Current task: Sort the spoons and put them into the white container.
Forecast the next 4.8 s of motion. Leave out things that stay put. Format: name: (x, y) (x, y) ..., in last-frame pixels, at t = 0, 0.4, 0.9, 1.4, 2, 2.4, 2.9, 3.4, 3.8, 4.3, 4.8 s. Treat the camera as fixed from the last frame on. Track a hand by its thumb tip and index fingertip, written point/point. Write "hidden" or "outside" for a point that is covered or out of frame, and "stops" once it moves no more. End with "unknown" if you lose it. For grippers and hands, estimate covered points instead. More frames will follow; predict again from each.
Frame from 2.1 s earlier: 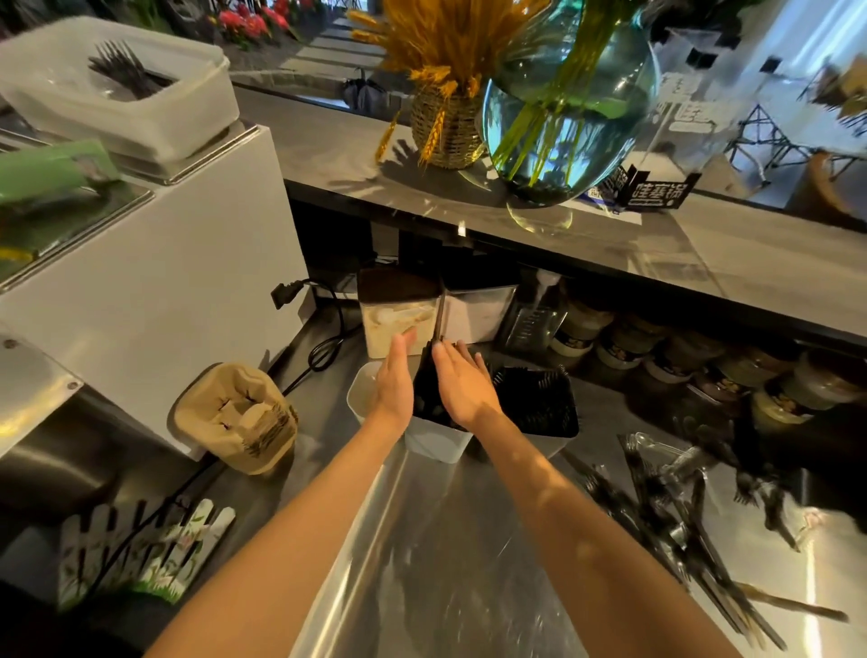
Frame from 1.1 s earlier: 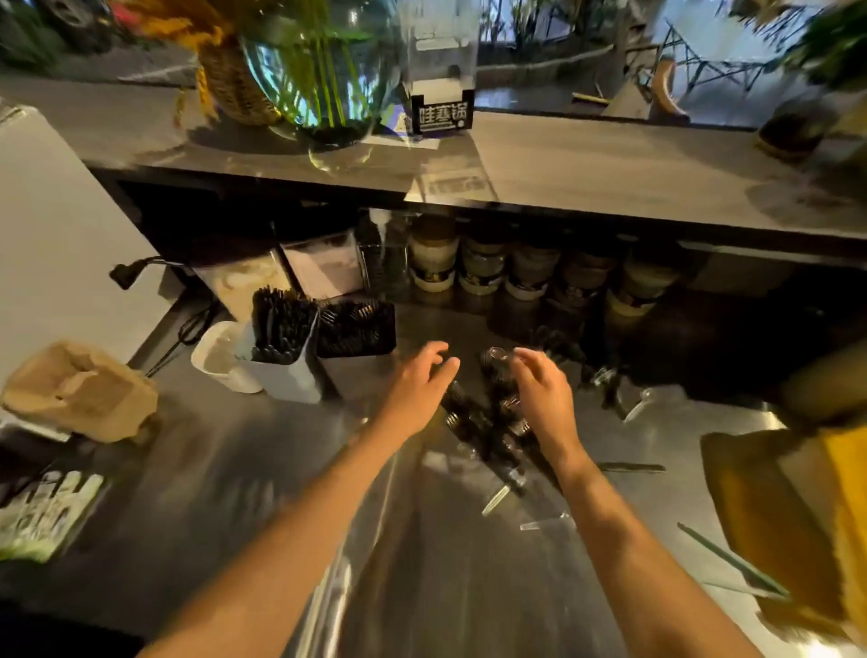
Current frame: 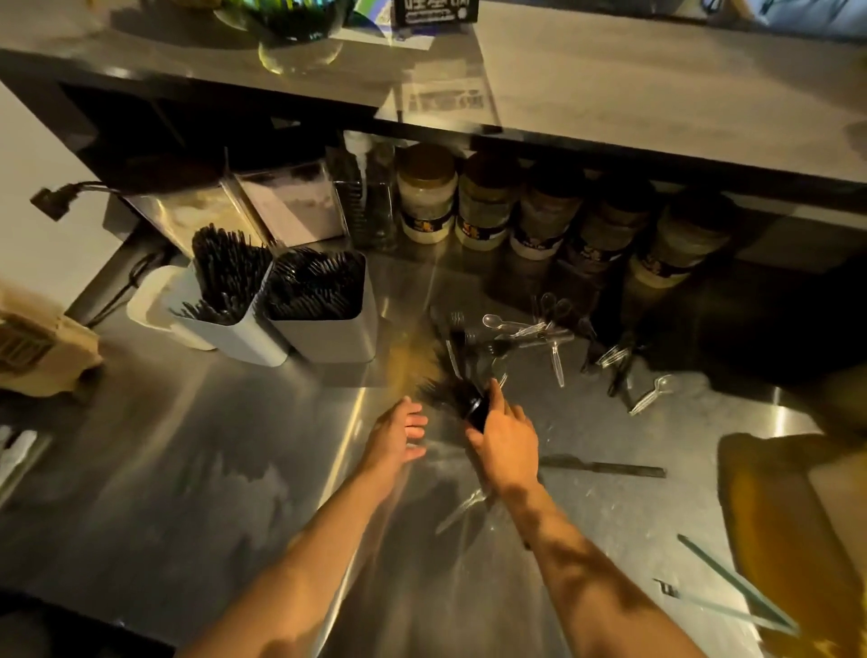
bunch of black plastic cutlery: (477, 404) (519, 397) (556, 408) (587, 454) (558, 512) (493, 490) (355, 447) (188, 360) (189, 332) (219, 317) (312, 318)
black plastic forks: hidden (503, 485) (510, 468) (462, 410) (455, 400) (392, 414) (295, 366) (165, 325) (139, 285) (193, 274) (188, 321)
left hand: (406, 400)/(422, 409) (437, 394)/(452, 402) (529, 479)/(536, 491) (470, 424)/(488, 429) (452, 369)/(459, 372) (382, 402)/(422, 400) (290, 364)/(315, 364) (183, 322)/(189, 335) (134, 269)/(156, 260) (218, 276)/(208, 290) (199, 299)/(179, 303)
right hand: (467, 421)/(497, 378) (500, 403)/(513, 366) (539, 403)/(541, 405) (572, 435)/(571, 438) (537, 467)/(534, 475) (472, 444)/(472, 484) (339, 407)/(320, 406) (196, 352)/(185, 380) (204, 329)/(190, 355) (232, 315)/(221, 334) (341, 285)/(322, 287)

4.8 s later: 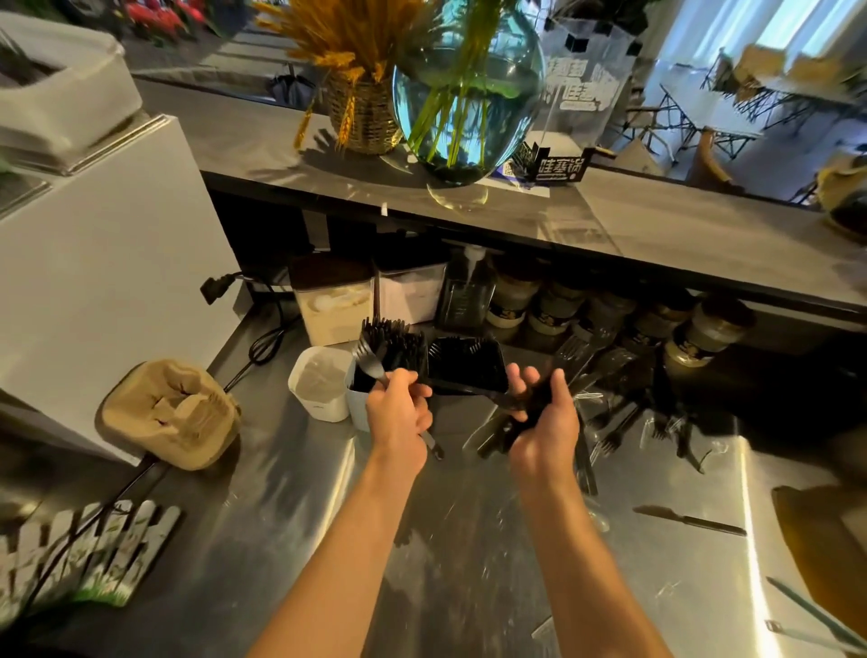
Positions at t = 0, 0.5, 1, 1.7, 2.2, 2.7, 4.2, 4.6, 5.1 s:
bunch of black plastic cutlery: (542, 396) (552, 373) (548, 346) (543, 361) (547, 352) (540, 356) (483, 359) (474, 354) (387, 343)
black plastic forks: (396, 397) (438, 425) (465, 433) (412, 314) (441, 320) (460, 331) hidden hidden hidden
small clear plastic spoon: hidden hidden hidden hidden hidden hidden (442, 339) (348, 285) (302, 344)
left hand: (415, 379)/(409, 383) (451, 379)/(468, 407) (496, 419)/(492, 445) (443, 274)/(429, 315) (468, 294)/(465, 294) (484, 317)/(478, 305) (446, 314)/(449, 315) (348, 278)/(369, 277) (295, 325)/(309, 318)
right hand: (550, 371)/(530, 372) (550, 344)/(541, 349) (536, 335)/(528, 346) (535, 353)/(525, 366) (539, 348)/(532, 358) (530, 349)/(524, 360) (470, 355)/(454, 373) (463, 352)/(449, 360) (377, 336)/(365, 348)

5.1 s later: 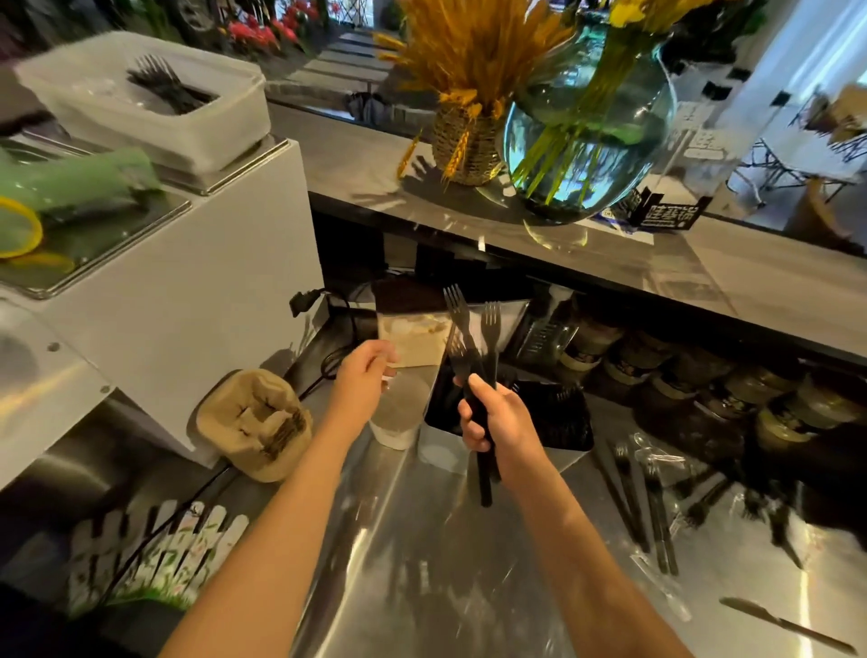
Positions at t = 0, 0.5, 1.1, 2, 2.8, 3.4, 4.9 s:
bunch of black plastic cutlery: (478, 387) (466, 390) (523, 391) (545, 397) (616, 427) (645, 430) (638, 421)
black plastic forks: (462, 336) (437, 344) (411, 347) (448, 361) (489, 338) (543, 364) hidden
black plastic knives: hidden hidden hidden (575, 380) hidden hidden (634, 413)
left hand: (382, 353)/(396, 348) (423, 325)/(447, 335) (391, 310)/(402, 300) (439, 320)/(443, 337) (519, 318)/(504, 349) (566, 332)/(560, 336) (564, 370)/(579, 403)
right hand: (469, 378)/(454, 389) (449, 380)/(435, 392) (501, 381)/(487, 388) (536, 385)/(528, 385) (597, 391)/(578, 394) (614, 403)/(601, 403) (642, 391)/(624, 392)

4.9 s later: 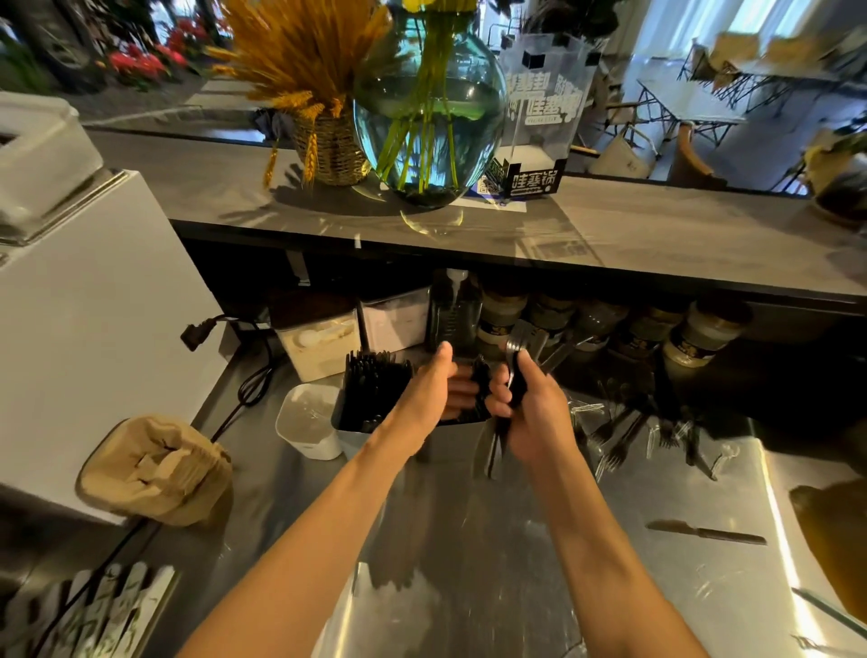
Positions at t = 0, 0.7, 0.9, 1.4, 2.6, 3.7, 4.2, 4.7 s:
bunch of black plastic cutlery: (516, 380) (472, 328) (456, 309) (418, 295) (362, 315) (471, 349) (453, 374) hidden
black plastic knives: (512, 373) (413, 340) (385, 335) (305, 318) (323, 357) (362, 319) (363, 313) (351, 341)
left hand: (447, 347)/(473, 375) (410, 358)/(422, 386) (388, 349)/(397, 367) (322, 328)/(339, 331) (313, 368)/(316, 363) (353, 340)/(369, 348) (352, 337)/(371, 345) (336, 360)/(348, 343)
right hand: (516, 352)/(499, 356) (451, 318)/(431, 321) (439, 302)/(414, 306) (421, 292)/(398, 293) (318, 296)/(326, 320) (446, 344)/(451, 357) (446, 356)/(442, 352) (432, 372)/(444, 360)

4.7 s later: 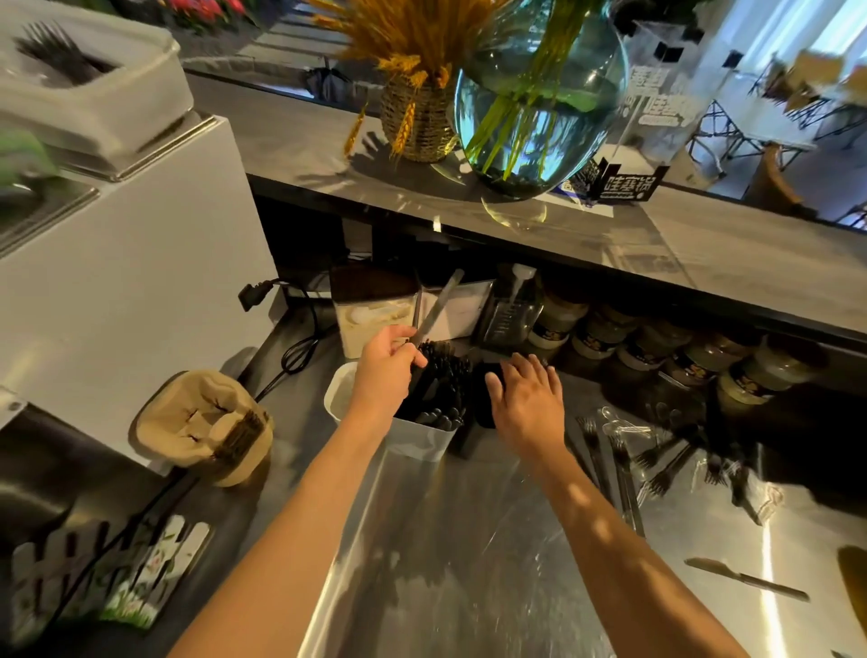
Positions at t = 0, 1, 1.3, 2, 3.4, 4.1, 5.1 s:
black plastic knives: (423, 330) (437, 371) (392, 351) hidden hidden hidden hidden
bunch of black forks and knives: (614, 471) (614, 471) (614, 471) (614, 471) (599, 458) (685, 496) (659, 464)
bunch of black cutlery and clear spoons: (737, 482) (737, 482) (737, 482) (737, 482) (728, 467) (776, 522) (759, 511)
left hand: (405, 347)/(420, 331) (406, 355)/(410, 357) (359, 275)/(370, 268) (464, 384)/(458, 359) (604, 468)/(591, 456) (709, 518)/(663, 481) (673, 467)/(649, 465)
right hand: (495, 373)/(504, 361) (487, 339)/(486, 324) (424, 354)/(412, 358) (564, 390)/(560, 372) (691, 460)/(691, 449) (766, 512)/(786, 482) (738, 493)/(735, 494)

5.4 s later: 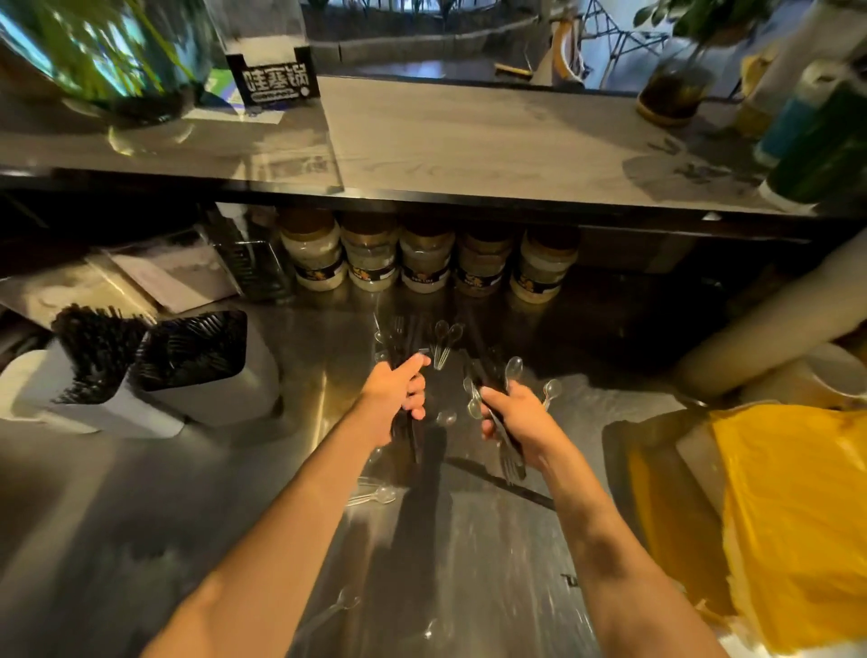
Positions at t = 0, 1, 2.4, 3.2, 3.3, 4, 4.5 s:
bunch of black forks and knives: (404, 380) outside outside outside outside outside outside
bunch of black cutlery and clear spoons: (501, 414) outside outside outside outside outside outside
left hand: (420, 360)/(427, 367) (56, 341)/(27, 355) outside/(6, 299) outside/(19, 271) outside outside outside
right hand: (481, 392)/(479, 393) (98, 438)/(87, 447) (143, 260)/(144, 270) (14, 298)/outside (1, 308)/outside outside (9, 308)/outside

